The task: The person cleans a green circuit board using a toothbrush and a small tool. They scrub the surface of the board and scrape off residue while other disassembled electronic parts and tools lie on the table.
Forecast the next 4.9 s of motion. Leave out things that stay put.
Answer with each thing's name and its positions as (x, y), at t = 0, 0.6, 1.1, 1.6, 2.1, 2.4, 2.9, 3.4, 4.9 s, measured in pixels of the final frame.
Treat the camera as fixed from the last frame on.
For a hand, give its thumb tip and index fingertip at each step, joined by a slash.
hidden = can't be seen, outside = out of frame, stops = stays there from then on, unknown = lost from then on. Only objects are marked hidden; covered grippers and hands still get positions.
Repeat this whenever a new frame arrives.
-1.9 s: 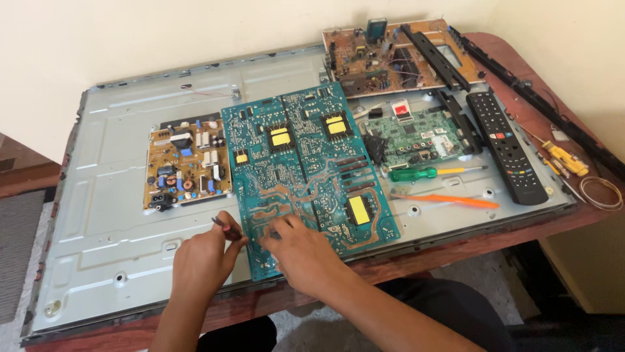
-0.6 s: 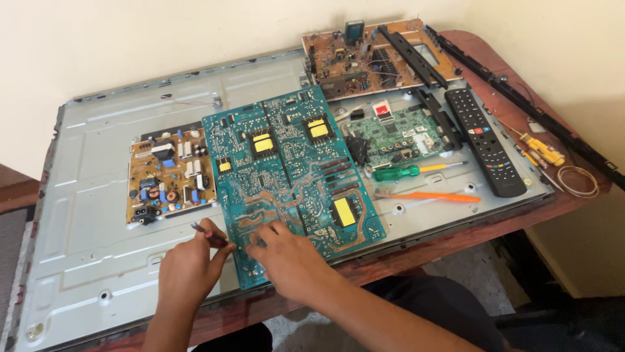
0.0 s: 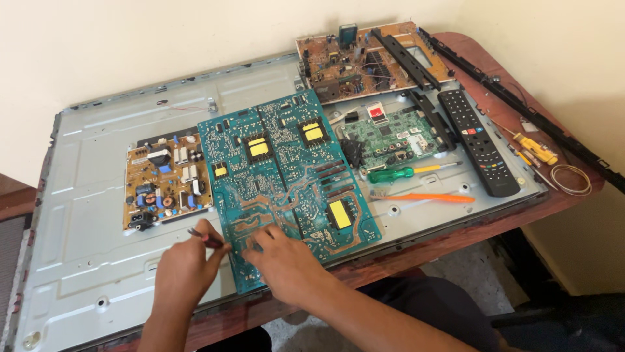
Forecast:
small red and black scraper tool: (211, 241) (215, 259) (214, 260) (214, 256) (209, 251) (216, 264) (216, 258) (203, 245) (201, 222)
left hand: (228, 247)/(212, 243) (236, 265)/(219, 259) (232, 267)/(216, 262) (232, 261)/(215, 261) (226, 253)/(210, 255) (234, 267)/(219, 265) (235, 263)/(216, 260) (225, 251)/(209, 246) (216, 228)/(212, 224)

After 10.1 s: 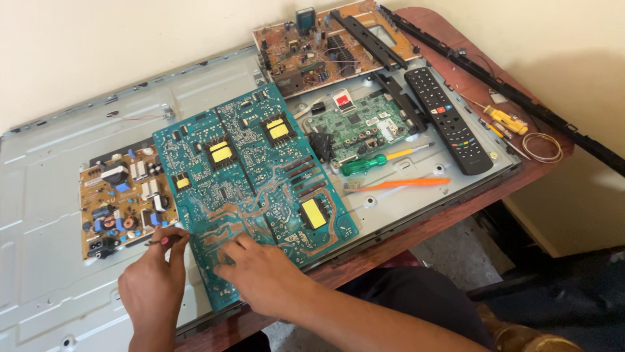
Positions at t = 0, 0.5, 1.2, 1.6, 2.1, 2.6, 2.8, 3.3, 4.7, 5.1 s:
orange toothbrush: (396, 183) (396, 183) (396, 183) (396, 183) (396, 183) (396, 183) (396, 183) (396, 183) (328, 150) (252, 279)
small red and black scraper tool: (169, 241) (168, 236) (168, 237) (166, 234) hidden hidden hidden (3, 289) (109, 249) (99, 252)
left hand: (182, 236)/(179, 235) (181, 234)/(176, 233) (179, 235)/(175, 234) (178, 230)/(173, 228) (121, 233)/(110, 230) (158, 223)/(150, 220) (152, 229)/(145, 225) (59, 267)/(50, 266) (135, 238)/(130, 235) (124, 240)/(118, 238)
right hand: (245, 294)/(220, 271) (247, 290)/(221, 273) (245, 292)/(216, 270) (245, 289)/(218, 271) (239, 280)/(224, 272) (240, 280)/(224, 270) (245, 284)/(223, 272) (238, 276)/(221, 253) (378, 168)/(354, 152) (271, 260)/(257, 262)

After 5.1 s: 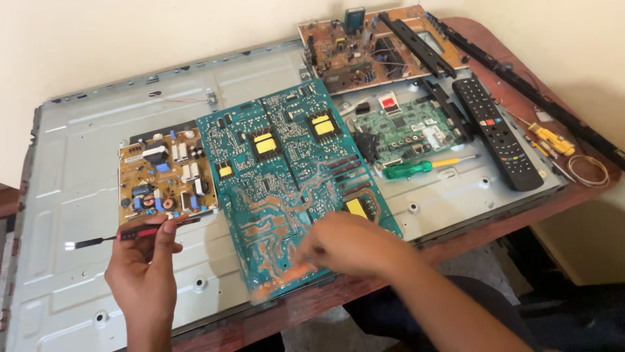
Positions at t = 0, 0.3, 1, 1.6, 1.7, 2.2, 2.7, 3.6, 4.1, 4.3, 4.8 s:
orange toothbrush: (296, 273) (283, 237) (250, 219) (443, 199) (441, 192) stops
small red and black scraper tool: (145, 231) (156, 230) (180, 228) (194, 237) (196, 236) (205, 238) (206, 238) (211, 237) (216, 240) (215, 237) (207, 234)
left hand: (170, 221)/(162, 219) (183, 222)/(175, 218) (204, 229)/(198, 224) (212, 242)/(209, 238) (214, 244)/(209, 238) (222, 237)/(216, 231) (220, 242)/(213, 240) (224, 239)/(217, 235) (229, 246)/(219, 244) (229, 243)/(220, 242) (223, 235)/(215, 235)
right hand: (311, 255)/(296, 256) (299, 242)/(285, 240) (283, 224)/(268, 216) (465, 199)/(455, 189) (460, 200)/(447, 188) (260, 294)/(234, 248) (272, 311)/(237, 251) (272, 309)/(244, 237) (278, 302)/(242, 240) (279, 304)/(241, 239) (279, 305)/(239, 234)

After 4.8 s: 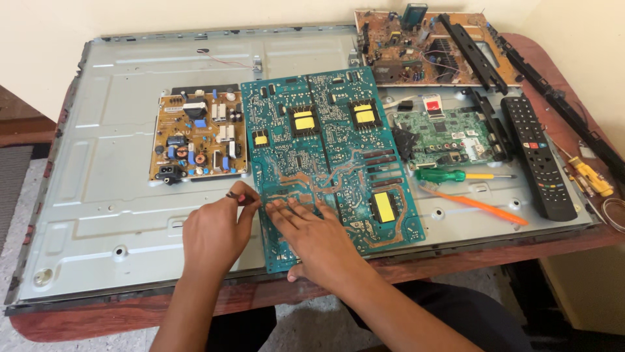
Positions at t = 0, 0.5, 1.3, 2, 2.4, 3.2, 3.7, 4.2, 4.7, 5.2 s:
small red and black scraper tool: (242, 198) (249, 205) (247, 205) (245, 200) (250, 205) (251, 221) (242, 213) (245, 206) stops
left hand: (257, 203)/(250, 201) (262, 211)/(252, 209) (262, 215)/(250, 215) (258, 203)/(250, 205) (261, 209)/(253, 211) (255, 216)/(253, 215) (260, 215)/(249, 212) (258, 207)/(251, 209) (256, 213)/(247, 214) (259, 212)/(253, 213)

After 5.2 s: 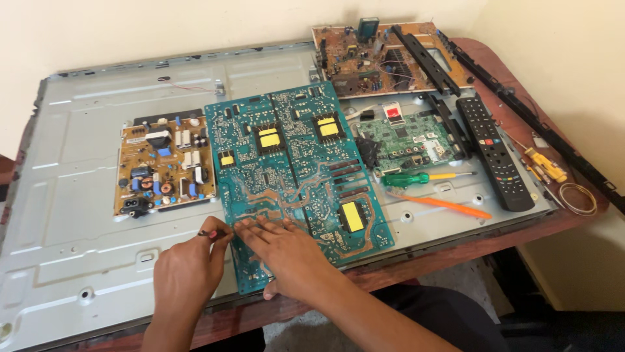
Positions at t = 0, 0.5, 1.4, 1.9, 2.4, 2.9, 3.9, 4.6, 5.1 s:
small red and black scraper tool: (215, 235) (213, 255) (211, 230) (216, 231) (213, 226) (208, 233) (211, 228) (214, 246) (198, 219)
left hand: (228, 235)/(222, 237) (225, 250)/(219, 251) (227, 236)/(219, 234) (230, 231)/(221, 234) (227, 229)/(218, 232) (227, 237)/(214, 238) (226, 228)/(217, 233) (228, 238)/(220, 241) (220, 215)/(209, 217)

